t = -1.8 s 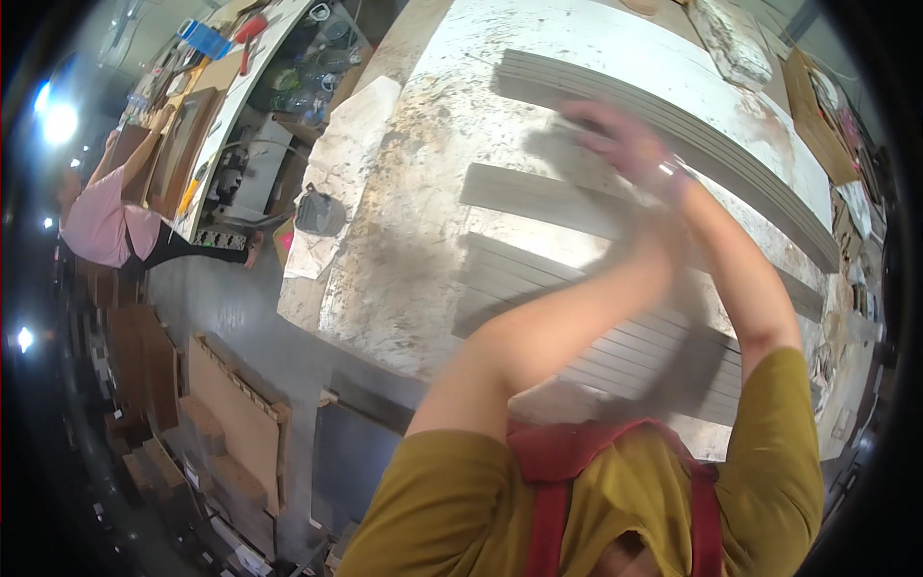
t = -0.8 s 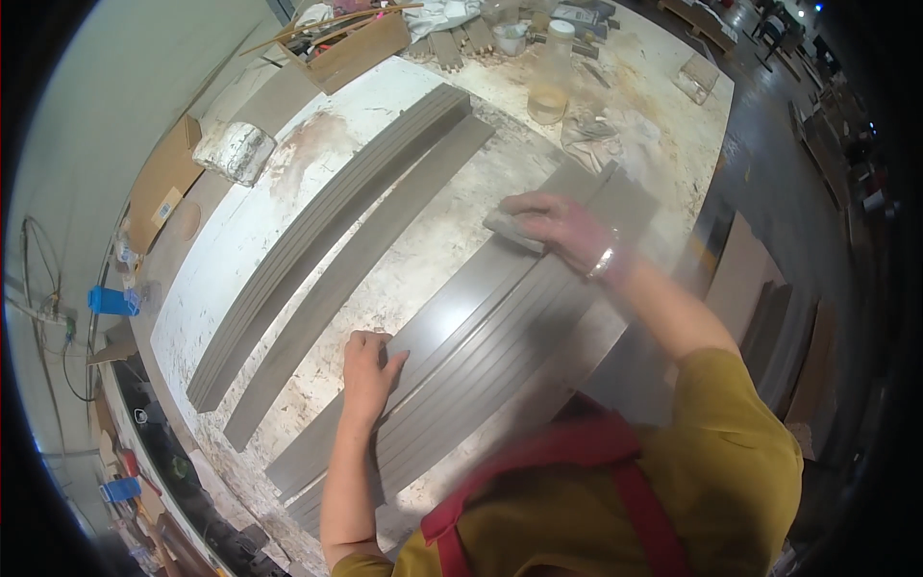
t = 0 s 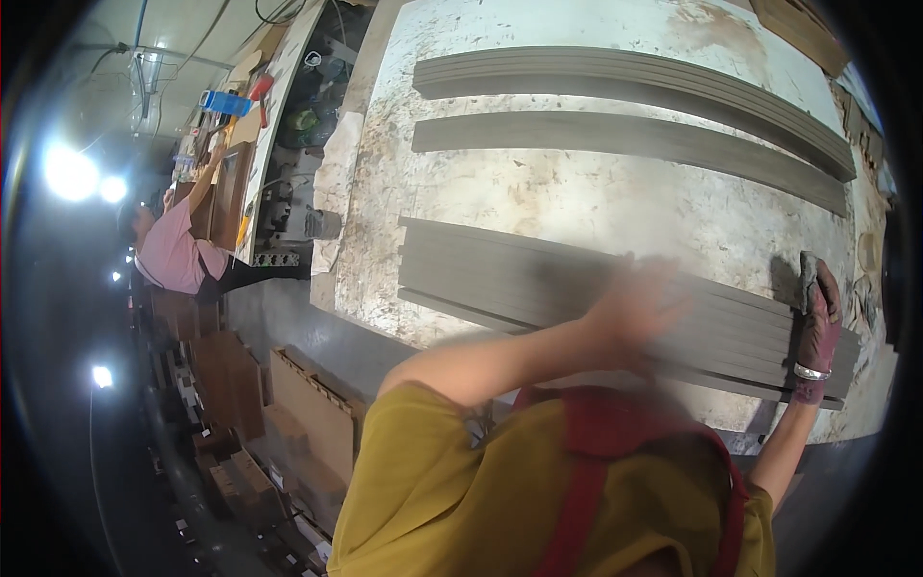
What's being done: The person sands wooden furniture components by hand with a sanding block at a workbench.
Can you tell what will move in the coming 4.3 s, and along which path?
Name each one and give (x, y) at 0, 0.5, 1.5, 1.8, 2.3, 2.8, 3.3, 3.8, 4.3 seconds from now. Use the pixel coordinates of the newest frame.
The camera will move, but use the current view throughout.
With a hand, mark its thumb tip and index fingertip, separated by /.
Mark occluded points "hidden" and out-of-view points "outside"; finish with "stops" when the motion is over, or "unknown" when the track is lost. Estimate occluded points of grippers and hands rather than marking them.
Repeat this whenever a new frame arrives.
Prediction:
sanding block: (808, 281) (797, 266) (831, 232) (549, 117) (459, 106) (805, 220) (812, 225) (807, 241) (793, 228)
long gray wooden slat: (656, 138) (656, 138) (650, 195) (632, 184) (620, 179) (660, 227) (668, 235) (661, 227) (608, 218)
left hand: (646, 369)/(690, 295) (682, 276)/(711, 216) (677, 223)/(693, 177) (625, 217)/(629, 168) (634, 194)/(637, 165) (602, 218)/(605, 194) (581, 213)/(589, 190) (619, 235)/(640, 208) (629, 264)/(619, 227)
right hand: (817, 288)/(816, 262) (805, 276)/(803, 257) (833, 235)/(831, 218) (558, 122)/(546, 99) (459, 106)/(461, 93) (811, 228)/(813, 210) (817, 235)/(820, 215) (806, 238)/(805, 219) (799, 228)/(796, 210)

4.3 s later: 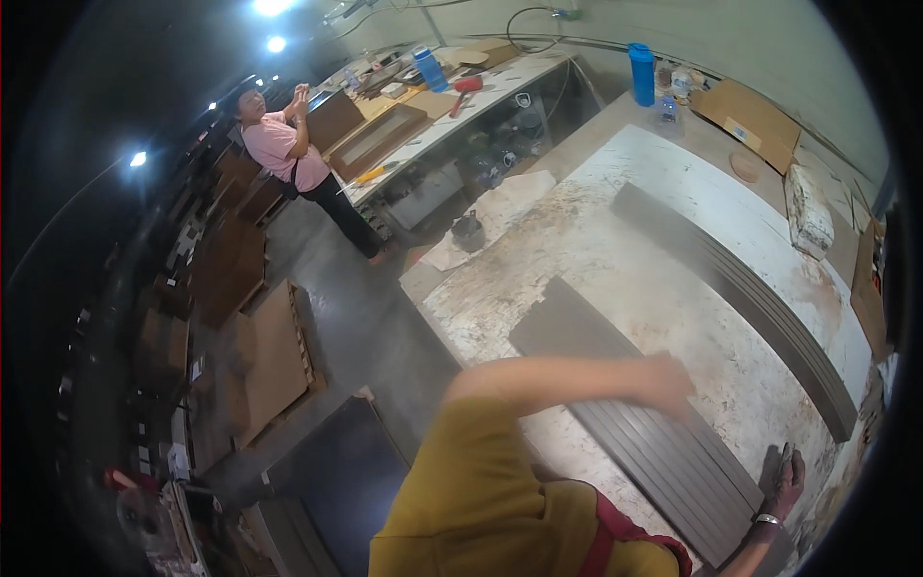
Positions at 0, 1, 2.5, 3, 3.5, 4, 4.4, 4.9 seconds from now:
sanding block: (785, 464) (788, 459) (805, 463) (806, 466) (808, 462) (804, 463) (789, 436) (792, 436)
left hand: (680, 419)/(685, 392) (580, 290)/(562, 277) (583, 300)/(575, 277) (583, 300)/(575, 279) (581, 298)/(575, 278) (573, 300)/(567, 283) (546, 285)/(550, 276) (548, 281)/(550, 271)
right hand: (789, 465)/(794, 453) (793, 460)/(799, 451) (811, 461)/(815, 458) (812, 466)/(817, 461) (814, 463)/(818, 458) (810, 464)/(816, 459) (777, 444)/(787, 434) (788, 435)/(797, 432)

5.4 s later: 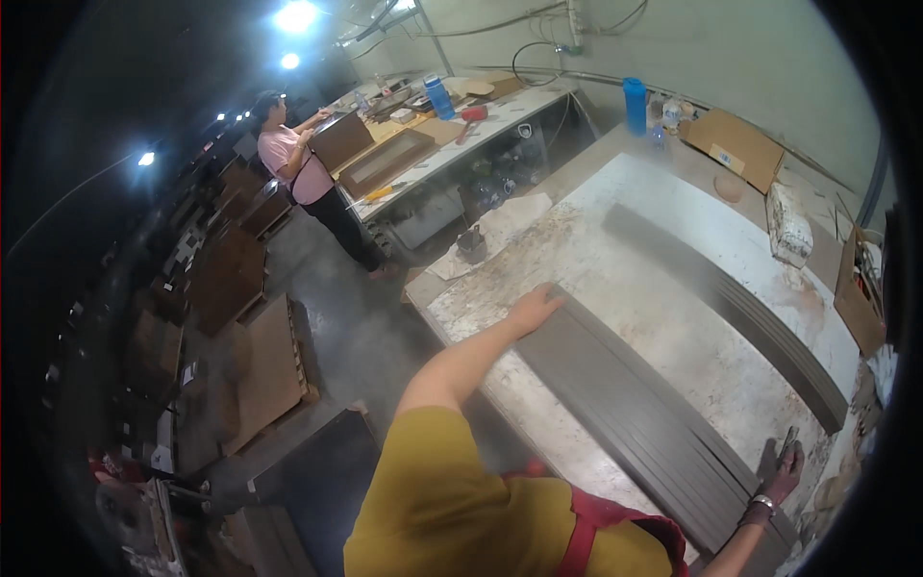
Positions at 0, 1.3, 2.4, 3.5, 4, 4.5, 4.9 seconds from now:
sanding block: (787, 447) (823, 483) (654, 268) (604, 245) (798, 454) (802, 480) (803, 406)
long gray wooden slat: (753, 299) (728, 373) (692, 359) (689, 359) (713, 352) (711, 382) (688, 358)
left hand: (561, 300)/(550, 289) (721, 378)/(741, 354) (674, 358)/(691, 331) (690, 340)/(696, 325) (701, 355)/(719, 333) (670, 357)/(697, 336) (677, 364)/(699, 342)
right hand: (790, 451)/(793, 445) (822, 484)/(826, 481) (657, 271)/(653, 254) (605, 245)/(603, 240) (801, 457)/(806, 453) (803, 481)/(806, 480) (805, 408)/(808, 400)

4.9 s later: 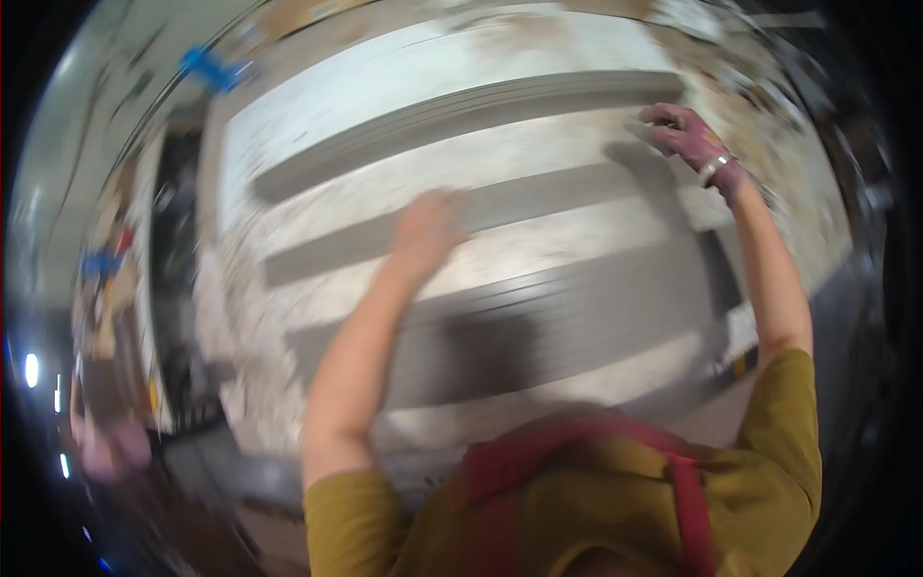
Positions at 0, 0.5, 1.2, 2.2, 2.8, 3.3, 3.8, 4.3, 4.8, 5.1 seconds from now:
sanding block: (645, 133) (268, 286) (612, 166) (688, 120) (679, 182) (627, 167) (616, 174) (280, 233) (270, 247) (263, 268)
long gray wooden slat: (469, 211) (478, 214) (532, 263) (553, 273) hidden hidden hidden hidden hidden hidden
long gray wooden slat: (461, 105) (461, 105) (461, 105) (495, 173) (495, 173) (468, 164) (468, 170) (487, 176) (468, 182) (470, 198)
left hand: (466, 238)/(461, 197) (497, 235)/(488, 208) (500, 275)/(502, 273) (493, 196)/(485, 154) (529, 206)/(520, 159) (450, 209)/(423, 174) (457, 212)/(429, 176) (443, 189)/(429, 168) (436, 188)/(418, 167) (452, 198)/(454, 172)
right hand: (650, 135)/(642, 122) (274, 286)/(275, 281) (617, 169)/(610, 158) (692, 125)/(693, 119) (685, 169)/(668, 161) (638, 157)/(620, 151) (618, 160)/(602, 156) (285, 234)/(272, 229) (276, 237)/(267, 243) (274, 269)/(268, 272)

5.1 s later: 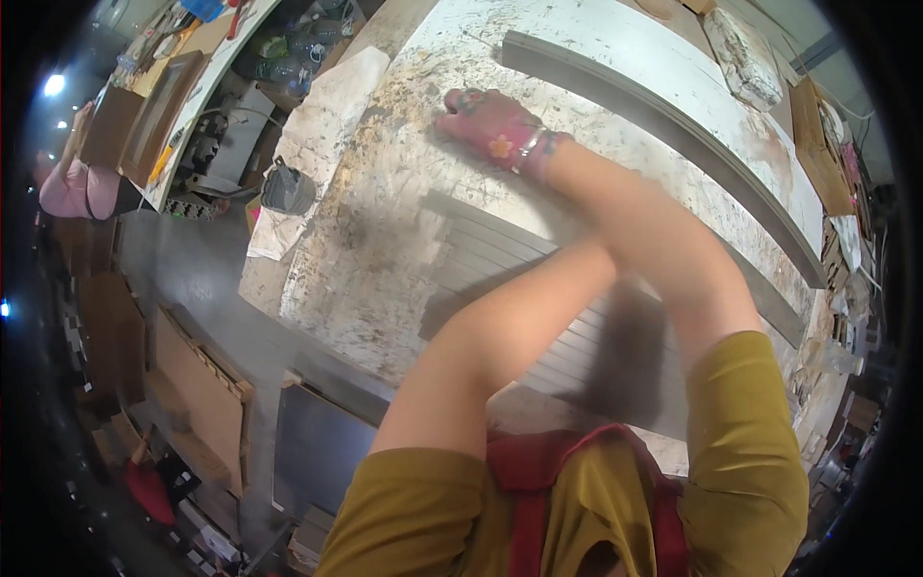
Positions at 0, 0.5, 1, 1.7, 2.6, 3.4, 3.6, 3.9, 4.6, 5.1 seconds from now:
sanding block: (444, 123) (779, 301) (807, 364) (801, 334) (534, 88) (755, 312) (765, 312) (768, 310) (817, 315) (803, 312)
long gray wooden slat: (649, 219) (657, 216) (707, 232) (679, 219) (623, 199) (643, 280) (643, 280) hidden hidden hidden
long gray wooden slat: (699, 136) (699, 136) (699, 136) (699, 136) (699, 136) (699, 136) (699, 136) (693, 153) (692, 202) (691, 201)
long gray wooden slat: hidden hidden hidden hidden hidden hidden (727, 176) (714, 177) (680, 205) (654, 185)
left hand: (674, 222)/(682, 201) (652, 239)/(669, 197) (692, 228)/(689, 201) (674, 241)/(691, 211) (675, 251)/(690, 219) (646, 283)/(640, 275) (700, 201)/(696, 179) (713, 169)/(728, 139) (701, 226)/(718, 185) (704, 227)/(717, 186)
right hand: (459, 134)/(445, 132) (784, 307)/(788, 291) (812, 370)/(812, 357) (804, 338)/(804, 328) (528, 92)/(519, 80) (766, 304)/(758, 288) (776, 311)/(767, 299) (778, 310)/(769, 296) (819, 318)/(818, 313) (800, 316)/(800, 310)

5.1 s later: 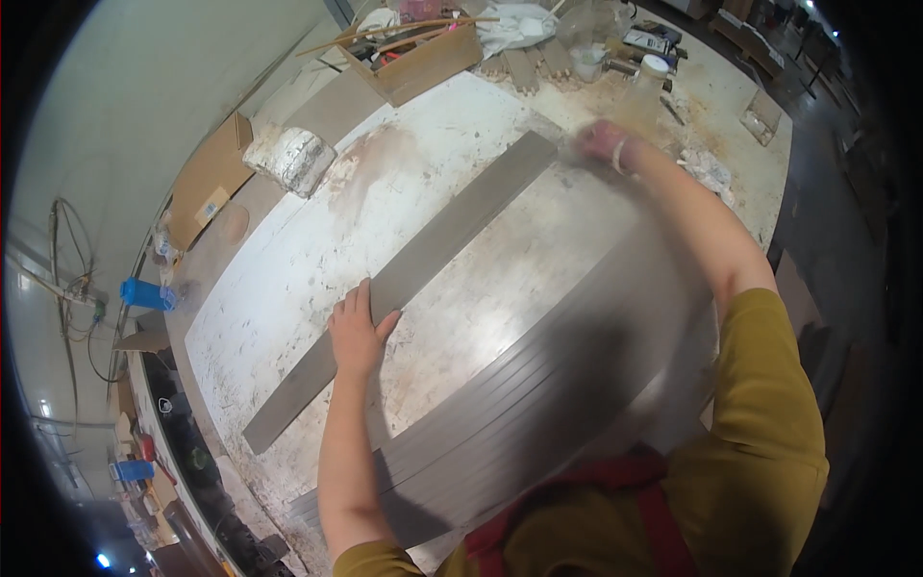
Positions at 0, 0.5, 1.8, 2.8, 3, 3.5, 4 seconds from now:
sanding block: (575, 147) (448, 234) (572, 159) (615, 145) (604, 160) (610, 195) (290, 406)
long gray wooden slat: (404, 274) (364, 309) (387, 285) (438, 316) (441, 316) (431, 323) (382, 347)
left hand: (397, 315)/(365, 282) (368, 333)/(329, 301) (359, 347)/(325, 309) (378, 364)/(372, 354) (403, 379)/(390, 341) (408, 376)/(393, 336) (394, 381)/(364, 351)
right hand: (578, 155)/(573, 149) (449, 236)/(442, 221) (570, 156)/(574, 146) (622, 148)/(613, 133) (604, 163)/(600, 149) (624, 198)/(622, 197) (298, 402)/(280, 399)

